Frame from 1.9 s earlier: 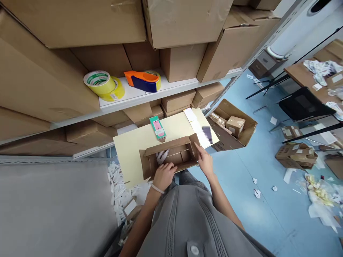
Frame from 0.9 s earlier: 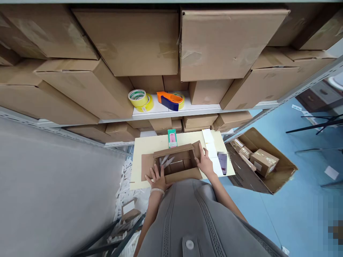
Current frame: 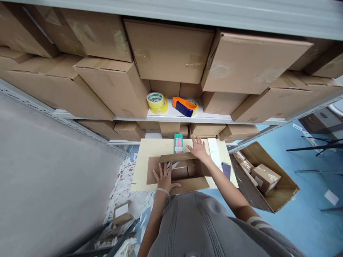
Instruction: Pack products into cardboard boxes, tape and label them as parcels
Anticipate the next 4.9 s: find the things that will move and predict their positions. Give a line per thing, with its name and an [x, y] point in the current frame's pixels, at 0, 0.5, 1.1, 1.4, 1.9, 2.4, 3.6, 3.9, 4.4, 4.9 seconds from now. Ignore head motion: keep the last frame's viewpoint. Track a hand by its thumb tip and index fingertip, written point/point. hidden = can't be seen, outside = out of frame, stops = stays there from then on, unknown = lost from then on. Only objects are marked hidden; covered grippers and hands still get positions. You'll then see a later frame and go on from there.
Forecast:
small brown cardboard box: [181, 170] [178, 168] [180, 172] [180, 172] [180, 170] [181, 170] [180, 169] [179, 170] [180, 165] [182, 153]
green and pink product package: [178, 143] [176, 142] [172, 139] [175, 150] [176, 171] [177, 170] [183, 173] [183, 173] [183, 173] hidden
left hand: [179, 183]/[170, 164] [178, 184]/[169, 165] [177, 187]/[170, 167] [175, 185]/[168, 167] [172, 186]/[161, 170] [173, 188]/[163, 172] [169, 184]/[158, 171] [169, 188]/[164, 175] [167, 177]/[171, 177] [167, 154]/[164, 149]
right hand: [187, 146]/[192, 137] [169, 146]/[176, 137] [174, 145]/[174, 131] [189, 161]/[179, 141] [188, 178]/[179, 165] [176, 173]/[175, 167] [200, 167]/[199, 156] [196, 166]/[196, 160] [207, 160]/[201, 151] [202, 145]/[202, 138]

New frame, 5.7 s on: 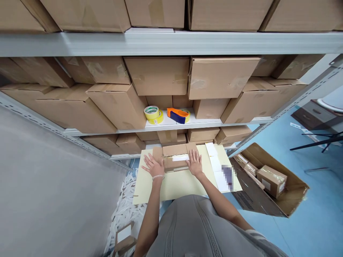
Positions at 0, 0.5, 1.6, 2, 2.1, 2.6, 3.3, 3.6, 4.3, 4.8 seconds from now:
orange and blue tape dispenser: [178, 115] [178, 115] [178, 115] [178, 115] [178, 115] [178, 115] [186, 123] [194, 148] [187, 154] [186, 153]
left hand: [162, 159]/[150, 154] [180, 161]/[175, 154] unknown
right hand: [187, 160]/[190, 152] [187, 160]/[190, 152] [192, 143]/[191, 138] [164, 119]/[161, 114] [157, 119]/[154, 113] [153, 120]/[151, 109] [191, 115]/[187, 118] [195, 137]/[196, 144] [188, 143]/[189, 150] [186, 144]/[188, 151]

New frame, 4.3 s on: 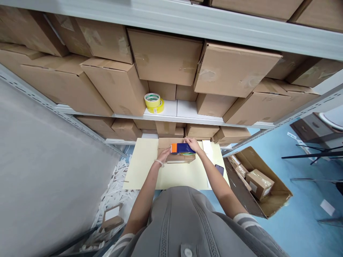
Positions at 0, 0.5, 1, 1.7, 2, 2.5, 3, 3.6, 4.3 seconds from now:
orange and blue tape dispenser: [183, 149] [182, 148] [179, 149] [178, 149] [178, 149] [175, 143] [191, 147] [188, 146] [184, 150]
left hand: [172, 146]/[176, 148] [173, 148]/[172, 149] [153, 146]/[151, 150] [157, 149]/[156, 148] [163, 153]/[161, 144] [167, 154]/[164, 143] [170, 154]/[167, 143] [188, 160]/[189, 160] [186, 155]/[186, 159]
right hand: [185, 138]/[185, 145] [184, 138]/[184, 145] [180, 139]/[183, 146] [180, 140]/[182, 147] [181, 140]/[184, 149] [168, 132]/[177, 139] [187, 138]/[200, 140] [190, 136]/[191, 145] [184, 142]/[188, 150]

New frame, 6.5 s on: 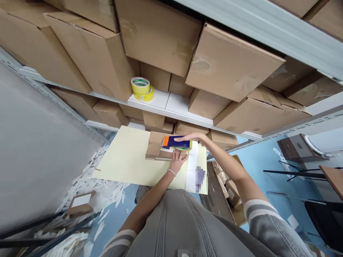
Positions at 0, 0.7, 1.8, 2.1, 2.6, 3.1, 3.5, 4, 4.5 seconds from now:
orange and blue tape dispenser: [177, 143] [205, 145] [190, 164] [199, 154] [178, 106] [173, 102] stops
left hand: [182, 160]/[188, 156] [178, 159]/[186, 154] [178, 159]/[186, 154] [178, 159]/[187, 154] [165, 165]/[173, 157] [135, 163]/[139, 156] [156, 136]/[148, 129] [158, 137]/[154, 136] [154, 142]/[152, 137]
right hand: [175, 140]/[182, 144] [204, 145]/[211, 146] [187, 156]/[191, 160] [199, 149]/[203, 157] [173, 106]/[180, 111] [174, 107]/[178, 105] [175, 140]/[186, 138] [181, 143]/[184, 145] [181, 151]/[184, 150]

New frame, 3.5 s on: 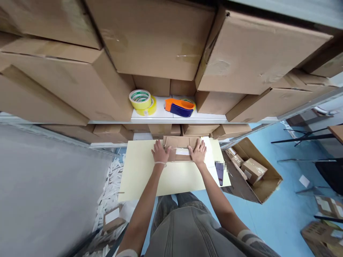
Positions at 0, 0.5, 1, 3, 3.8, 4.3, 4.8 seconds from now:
small brown cardboard box: [180, 148] [181, 148] [182, 154] [173, 163] stops
left hand: [169, 147]/[159, 141] [171, 145]/[165, 144] [169, 152]/[164, 147] unknown
right hand: [190, 146]/[199, 140] [195, 146]/[199, 145] [198, 155]/[200, 152] [196, 164]/[196, 169] [206, 172]/[206, 172] [216, 183]/[220, 185] [219, 181]/[219, 185]

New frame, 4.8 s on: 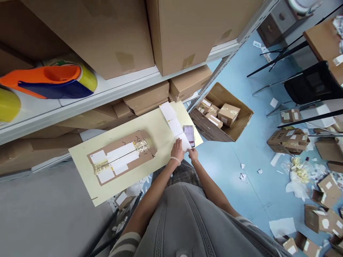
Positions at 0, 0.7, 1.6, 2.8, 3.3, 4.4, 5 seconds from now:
strip of white labels: [171, 119] [171, 116] [168, 117] [165, 115] [159, 120] outside outside
white shipping label: [183, 142] [177, 134] [176, 139] [151, 137] [156, 143] [77, 212] [57, 209]
left hand: [182, 152]/[182, 140] [175, 136]/[176, 132] [172, 137]/[172, 131] [135, 134]/[136, 135] [156, 142]/[157, 145] [21, 239]/[40, 216] outside/[50, 251]
right hand: [187, 147]/[188, 150] [184, 133]/[181, 128] [176, 133]/[179, 128] [169, 132]/[171, 136] [160, 139]/[161, 141] [64, 238]/[80, 220] [68, 220]/[80, 208]

